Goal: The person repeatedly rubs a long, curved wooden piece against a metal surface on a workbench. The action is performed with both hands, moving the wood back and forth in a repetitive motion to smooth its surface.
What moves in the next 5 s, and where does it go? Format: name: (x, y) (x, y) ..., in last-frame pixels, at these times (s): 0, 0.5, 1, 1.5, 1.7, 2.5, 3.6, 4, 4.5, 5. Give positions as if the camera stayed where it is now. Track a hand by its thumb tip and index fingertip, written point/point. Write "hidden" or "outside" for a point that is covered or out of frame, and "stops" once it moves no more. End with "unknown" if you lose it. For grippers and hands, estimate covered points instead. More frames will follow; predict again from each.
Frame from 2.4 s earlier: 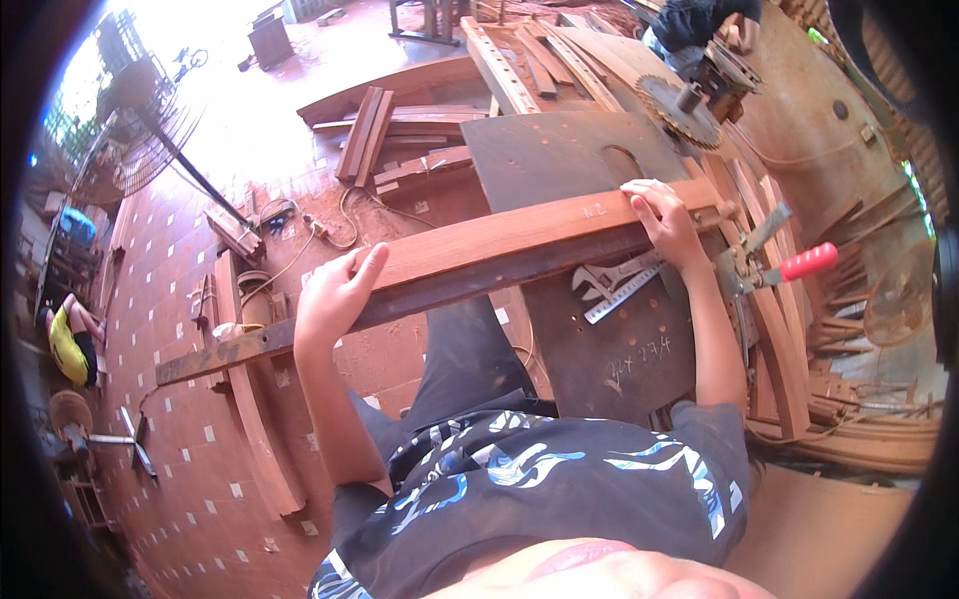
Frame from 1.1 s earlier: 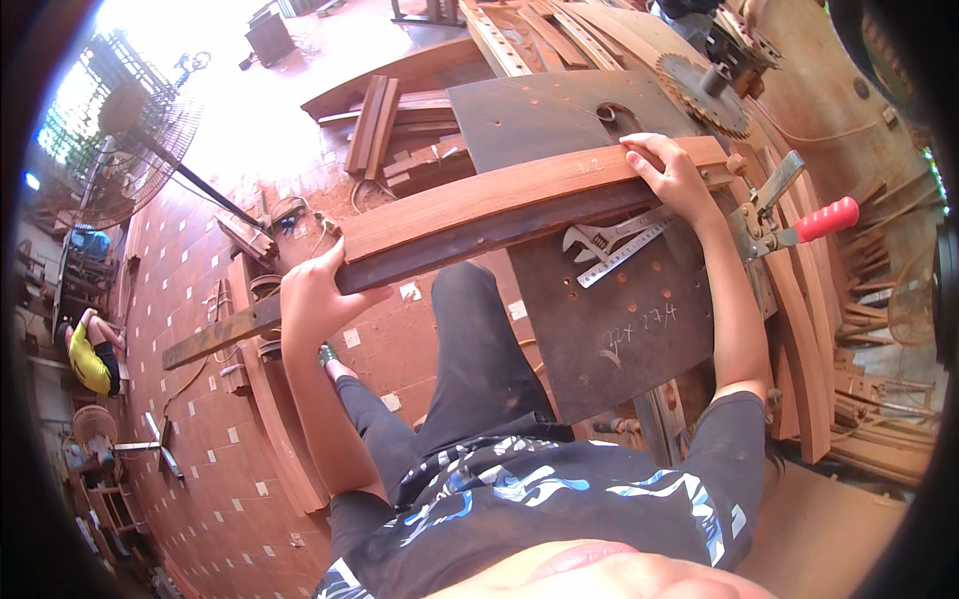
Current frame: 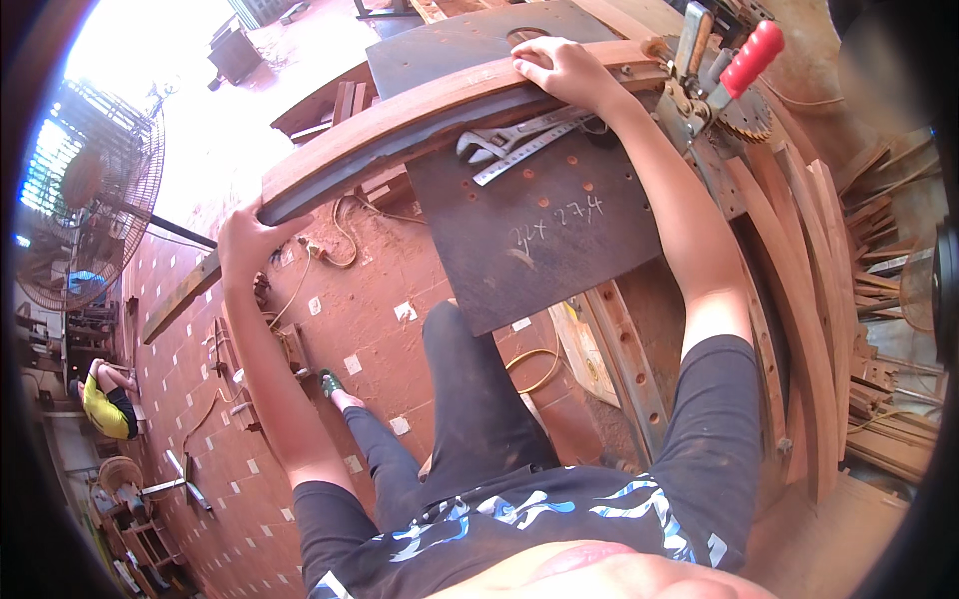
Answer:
long curved wooden piece: (450, 94) (453, 79) (449, 86) (452, 100) (451, 107) (444, 124) (443, 139) (448, 130) (448, 119) (448, 113)
sliding metal table with long fence bar: (512, 157) (497, 148) (496, 145) (503, 156) (502, 161) (507, 156) (491, 161) (497, 164) stops
left hand: (308, 221)/(276, 202) (296, 213)/(272, 192) (300, 216)/(272, 199) (302, 224)/(273, 207) (302, 229)/(273, 211) (313, 249)/(274, 207) (313, 276)/(280, 234) (314, 258)/(275, 219) (314, 240)/(273, 225) (304, 235)/(267, 220)
right hand: (519, 66)/(518, 53) (510, 53)/(509, 42) (511, 65)/(510, 54) (515, 80)/(518, 64) (516, 87)/(518, 70) (526, 97)/(525, 82) (536, 98)/(535, 92) (536, 90)/(533, 87) (523, 84)/(525, 85) (513, 84)/(516, 82)

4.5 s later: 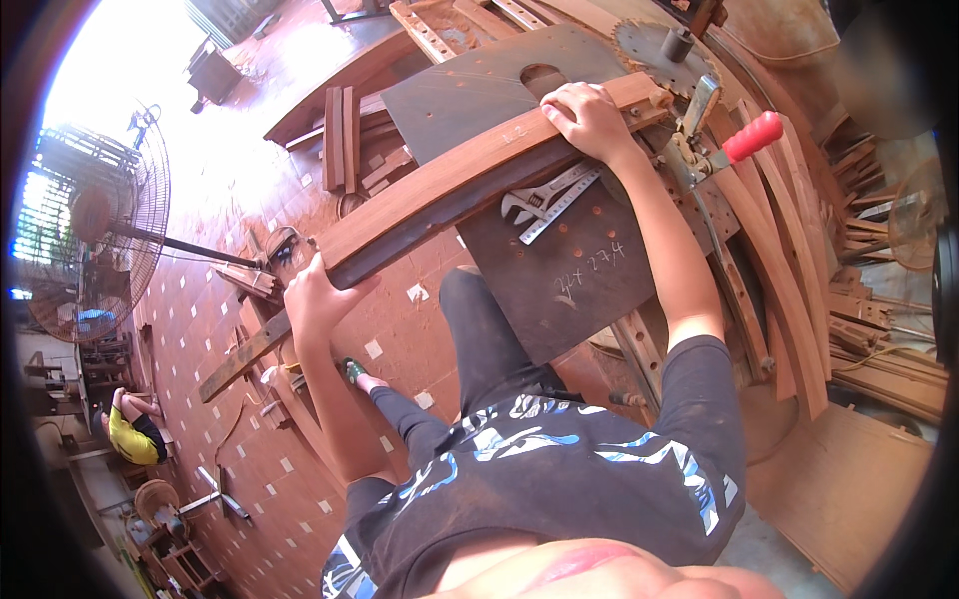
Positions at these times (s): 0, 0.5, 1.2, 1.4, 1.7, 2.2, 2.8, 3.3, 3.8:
long curved wooden piece: (484, 153) (481, 145) (462, 136) (466, 137) (466, 141) (469, 150) (470, 158) (466, 174) (478, 181)
sliding metal table with long fence bar: (539, 195) (532, 192) (512, 193) (512, 192) (514, 186) (516, 196) (527, 202) stops
left hand: (376, 278)/(329, 267) (364, 274)/(320, 263) (347, 264)/(297, 244) (347, 264)/(298, 248) (351, 267)/(308, 253) (353, 277)/(314, 262) (364, 278)/(321, 266) (366, 289)/(322, 278) (376, 305)/(334, 292)
right hand: (548, 109)/(548, 105) (539, 109)/(539, 103) (524, 98)/(531, 88) (525, 100)/(532, 93) (526, 106)/(534, 103) (525, 113)/(534, 112) (531, 121)/(536, 114) (539, 131)/(544, 124) (543, 141)/(549, 135)

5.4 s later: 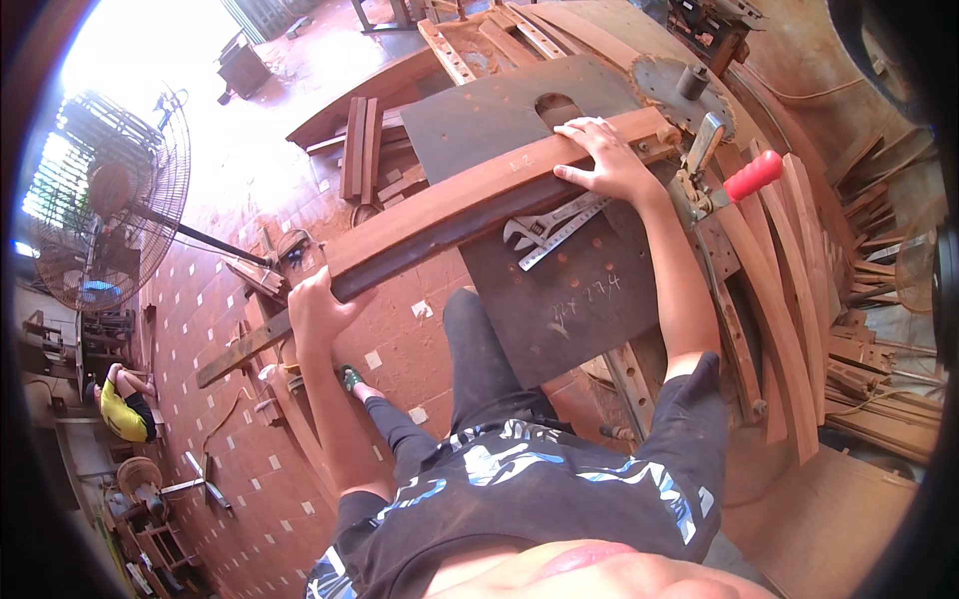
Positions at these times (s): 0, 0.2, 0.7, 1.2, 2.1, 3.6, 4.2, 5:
long curved wooden piece: (491, 178) (490, 177) (491, 167) (493, 157) (485, 154) (479, 168) (478, 183) (485, 198)
sliding metal table with long fence bar: (545, 222) (543, 218) (542, 209) (538, 206) (526, 200) (536, 218) (541, 228) (558, 233)
left hand: (373, 291)/(339, 274) (374, 289)/(335, 276) (375, 280)/(327, 272) (368, 270)/(324, 254) (355, 266)/(326, 251) (362, 274)/(327, 260) (376, 281)/(328, 274) unknown
right hand: (560, 167)/(563, 128) (559, 167)/(562, 128) (554, 163)/(562, 123) (548, 152)/(558, 116) (546, 132)/(552, 117) (548, 129)/(558, 124) (556, 138)/(563, 135) (570, 136)/(573, 146)

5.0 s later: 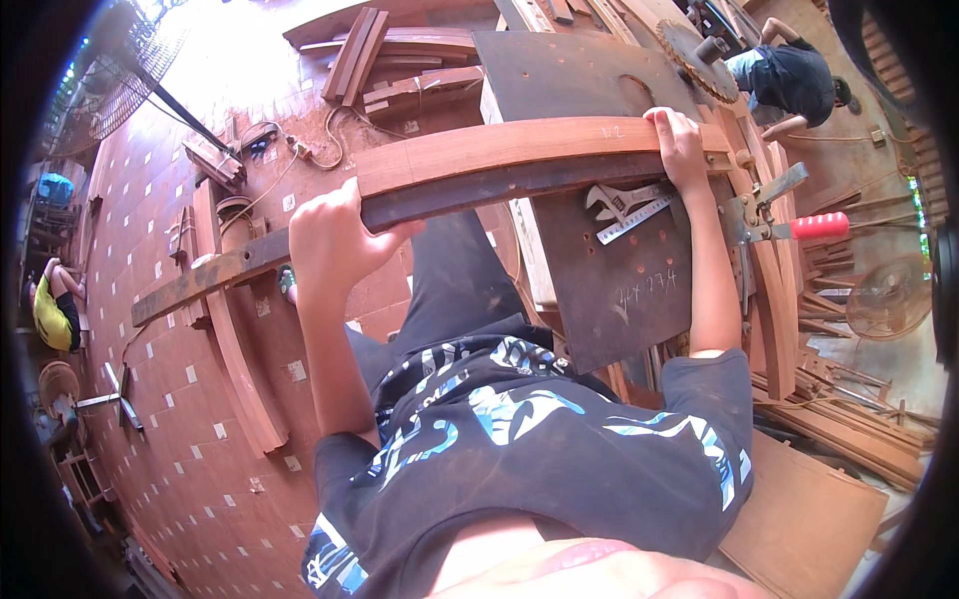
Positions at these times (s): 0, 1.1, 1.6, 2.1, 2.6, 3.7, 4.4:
long curved wooden piece: (542, 138) (509, 134) hidden hidden hidden outside (531, 54)
sliding metal table with long fence bar: (611, 198) (587, 211) (582, 154) (569, 106) (551, 87) (542, 44) (585, 126)
right hand: (659, 112)/(649, 118) (658, 100)/(645, 97) (613, 49)/(613, 57) (605, 16)/(608, 18) outside outside (614, 53)/(619, 44)

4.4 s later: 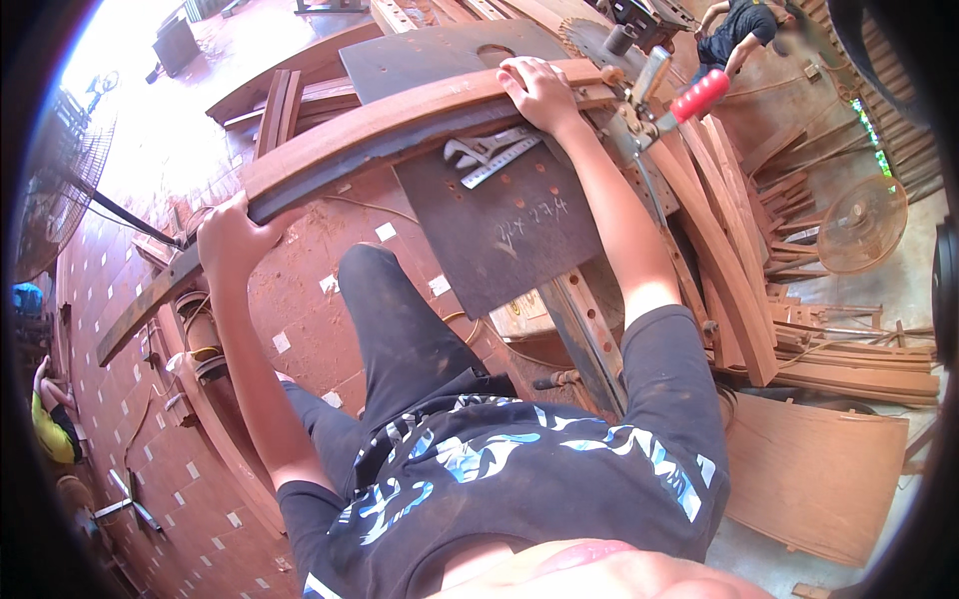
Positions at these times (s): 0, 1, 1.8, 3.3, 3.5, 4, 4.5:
long curved wooden piece: (420, 103) (460, 196) (428, 138) (340, 43) (368, 32) (376, 40) (399, 76)
sliding metal table with long fence bar: (487, 157) (529, 247) (500, 188) (438, 72) (434, 71) (436, 76) (469, 120)
left hand: (302, 214)/(249, 210) (349, 330)/(281, 316) (305, 259)/(261, 235) (262, 109)/(211, 101) (266, 108)/(216, 100) (274, 119)/(238, 131) (289, 178)/(239, 192)
right hand: (501, 76)/(507, 64) (562, 155)/(566, 137) (530, 103)/(527, 91) (446, 3)/(445, 4) (442, 5)/(446, 3) (454, 18)/(460, 11) (481, 52)/(481, 41)

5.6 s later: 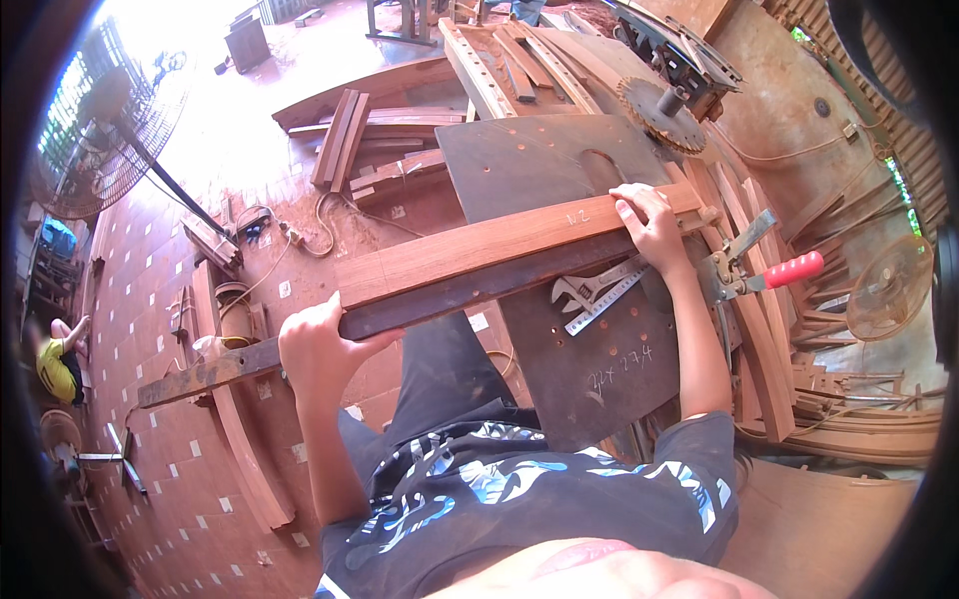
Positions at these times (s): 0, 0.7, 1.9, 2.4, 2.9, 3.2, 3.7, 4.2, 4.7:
long curved wooden piece: (517, 235) (523, 226) (523, 184) (523, 172) (531, 179) (533, 180) (523, 189) (519, 206) (518, 225)
sliding metal table with long fence bar: (577, 273) (582, 275) (577, 252) (566, 238) (569, 238) (573, 242) (578, 250) (581, 262) (581, 270)
left hand: (402, 334)/(340, 303) (387, 328)/(334, 303) (373, 282)/(308, 251) (364, 270)/(300, 244) (367, 278)/(312, 257) (377, 279)/(317, 263) (387, 285)/(322, 270) (393, 300)/(328, 286) (394, 321)/(339, 297)
right hand: (619, 203)/(616, 194) (631, 192)/(627, 185) (621, 159)/(614, 143) (620, 145)/(618, 127) (623, 150)/(615, 142) (622, 152)/(620, 145) (613, 162)/(608, 153) (616, 178)/(611, 170) (618, 190)/(614, 185)

